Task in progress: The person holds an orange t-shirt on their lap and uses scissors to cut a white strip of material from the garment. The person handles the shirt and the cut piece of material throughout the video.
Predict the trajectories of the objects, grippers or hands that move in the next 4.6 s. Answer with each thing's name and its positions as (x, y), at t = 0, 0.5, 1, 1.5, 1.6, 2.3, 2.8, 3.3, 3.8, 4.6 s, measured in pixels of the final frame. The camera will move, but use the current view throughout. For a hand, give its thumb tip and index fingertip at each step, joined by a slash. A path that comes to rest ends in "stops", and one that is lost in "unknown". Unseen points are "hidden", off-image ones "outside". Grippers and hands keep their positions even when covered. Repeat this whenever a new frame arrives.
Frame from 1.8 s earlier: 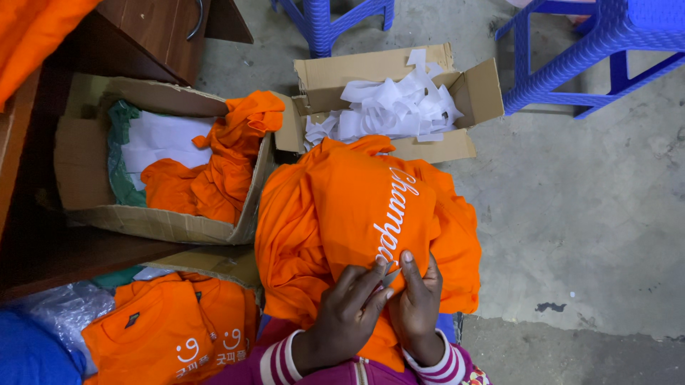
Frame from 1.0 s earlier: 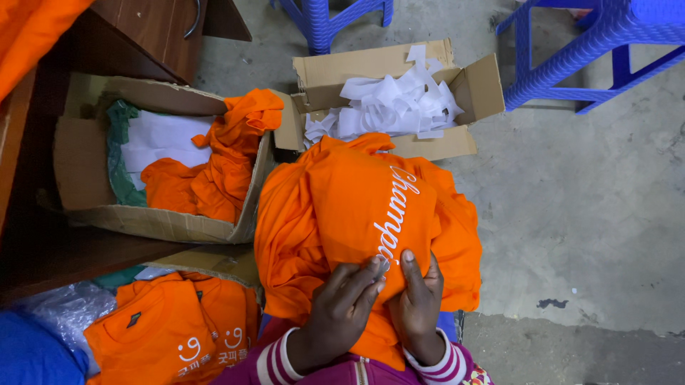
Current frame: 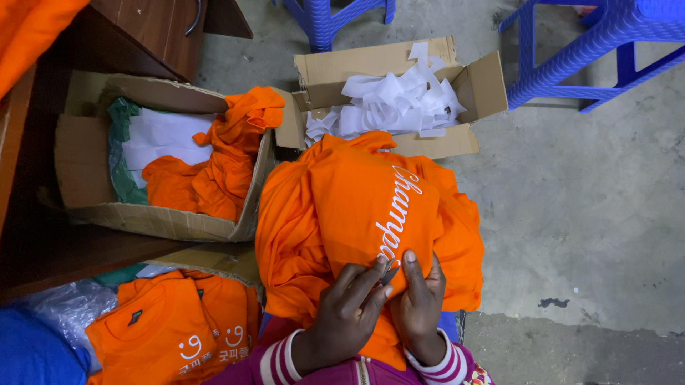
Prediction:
orange Champion t-shirt: (378, 216) (377, 216) (376, 215) (376, 216) (377, 216) (378, 215) (378, 215) (377, 220) (382, 218) (364, 226)
pink thread snips: (384, 278) (385, 279) (383, 281) (384, 280) (384, 280) (383, 277) (384, 272) (342, 264) (316, 235) hidden
left hand: (388, 292)/(385, 264) (388, 294)/(385, 264) (386, 295)/(383, 264) (386, 295)/(383, 264) (386, 295)/(383, 264) (383, 292)/(383, 264) (385, 286)/(385, 263) (375, 282)/(353, 260) (314, 242)/(313, 204) (277, 213)/(290, 188)
right hand: (411, 257)/(403, 265) (410, 257)/(403, 266) (410, 257)/(402, 261) (408, 258)/(403, 257) (409, 258)/(402, 254) (410, 258)/(404, 255) (411, 260)/(406, 246) (415, 258)/(409, 235) (439, 248)/(423, 232) (422, 249)/(440, 208)

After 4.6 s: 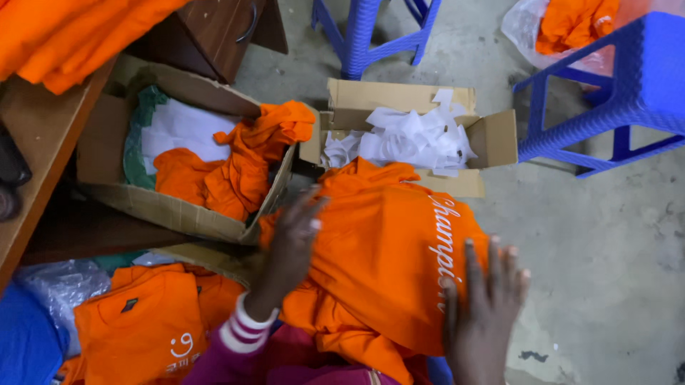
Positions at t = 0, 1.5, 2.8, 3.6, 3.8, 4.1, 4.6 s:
orange Champion t-shirt: (394, 257) (326, 279) hidden hidden hidden hidden hidden
orange Champion t-shirt: (259, 148) (411, 212) (392, 233) stops
pink thread snips: hidden hidden (347, 229) (417, 235) (424, 255) stops
left hand: (316, 230)/(329, 208) (446, 379)/(461, 377) (381, 224)/(385, 217) (426, 254)/(438, 225) (432, 271)/(441, 252) (436, 269)/(440, 257) (437, 268)/(443, 257)
right hand: (445, 287)/(469, 252) (394, 247)/(410, 222) (423, 264)/(416, 250) (453, 262)/(442, 261) (456, 261)/(448, 259) (451, 265)/(447, 262) (450, 264)/(445, 263)

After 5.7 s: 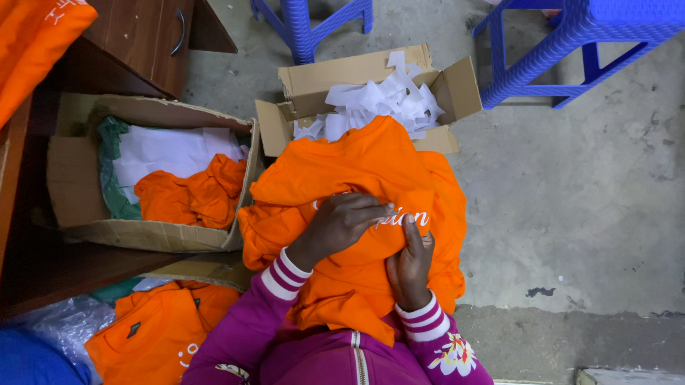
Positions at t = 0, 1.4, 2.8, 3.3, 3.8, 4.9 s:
orange Champion t-shirt: (364, 201) (367, 201) (387, 192) (387, 192) hidden hidden
orange Champion t-shirt: (193, 195) (193, 195) (174, 189) (142, 138) (379, 208) (332, 238)
pink thread snips: (377, 216) (353, 210) hidden hidden hidden hidden
left hand: (388, 223)/(391, 220) (376, 211)/(379, 194) (204, 190)/(207, 187) (216, 196)/(226, 183) (352, 225)/(350, 226) (364, 271)/(383, 273)

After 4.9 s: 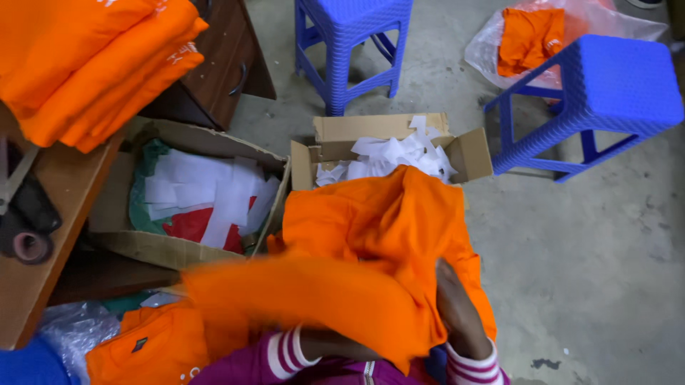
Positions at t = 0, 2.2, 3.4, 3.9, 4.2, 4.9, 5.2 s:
orange Champion t-shirt: (359, 267) (418, 265) (442, 261) (446, 254) (449, 254) (446, 257) (431, 258)
pink thread snips: hidden hidden (405, 258) (416, 268) (415, 269) (406, 292) (426, 313)
left hand: (385, 302)/(404, 306) (395, 294)/(390, 289) (407, 276)/(417, 245) (414, 280)/(429, 263) (411, 276)/(427, 265) (420, 309)/(433, 289) (434, 341)/(456, 342)
right hand: (434, 272)/(416, 257) (430, 265)/(429, 246) (447, 270)/(447, 252) (441, 273)/(445, 254) (444, 271)/(447, 254) (439, 281)/(441, 258) (428, 314)/(418, 291)

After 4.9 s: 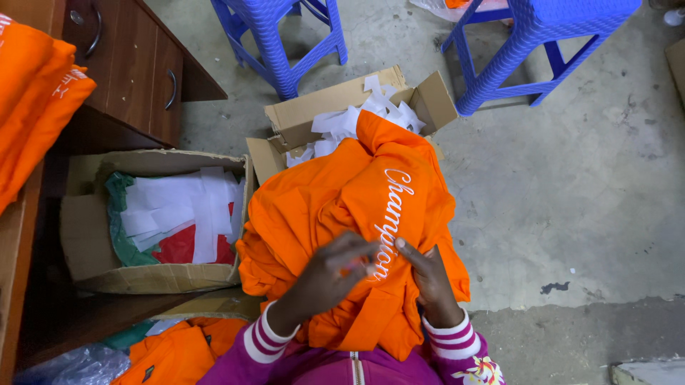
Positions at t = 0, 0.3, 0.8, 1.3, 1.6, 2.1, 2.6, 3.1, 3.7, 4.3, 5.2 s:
orange Champion t-shirt: (380, 222) (380, 224) (377, 230) (371, 231) (369, 232) (359, 236) (359, 230) stops
pink thread snips: (359, 265) (378, 280) (356, 239) (332, 254) (317, 263) (291, 278) (342, 281) (353, 285) stops
left hand: (375, 279)/(386, 255) (389, 308)/(414, 302) (355, 247)/(372, 234) (350, 296)/(365, 278) (308, 282)/(313, 260) (323, 287)/(313, 253) (365, 293)/(359, 268) (373, 297)/(365, 270) stops
right hand: (397, 244)/(398, 219) (401, 277)/(389, 257) (369, 279)/(369, 255) (395, 272)/(385, 262) (400, 271)/(391, 254) (371, 263)/(369, 246) (386, 261)/(381, 249) stops

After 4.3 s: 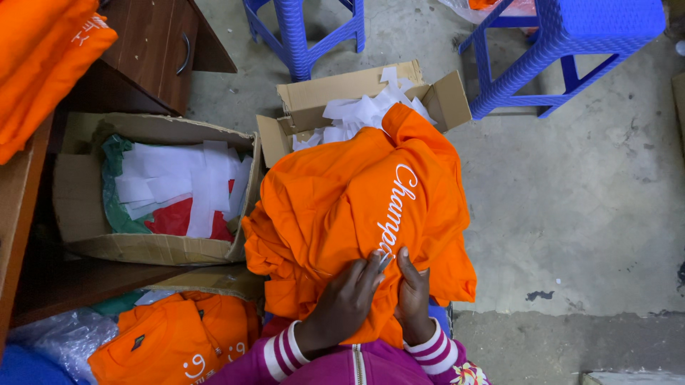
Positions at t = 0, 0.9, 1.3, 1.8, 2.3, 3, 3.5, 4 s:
orange Champion t-shirt: (382, 216) (383, 216) (383, 215) (383, 216) (385, 215) (384, 189) (370, 218) (381, 206)
pink thread snips: (382, 264) (384, 268) (385, 270) (382, 268) (381, 265) (168, 299) outside outside
left hand: (384, 283)/(380, 260) (388, 286)/(382, 260) (389, 288)/(382, 260) (383, 283)/(383, 261) (383, 282)/(384, 259) outside (219, 327)/(286, 311) (394, 254)/(394, 224)
right hand: (406, 253)/(406, 233) (405, 253)/(402, 237) (405, 253)/(400, 239) (405, 254)/(404, 234) (405, 256)/(405, 241) (398, 233)/(388, 218) (401, 254)/(405, 223) (425, 244)/(408, 230)

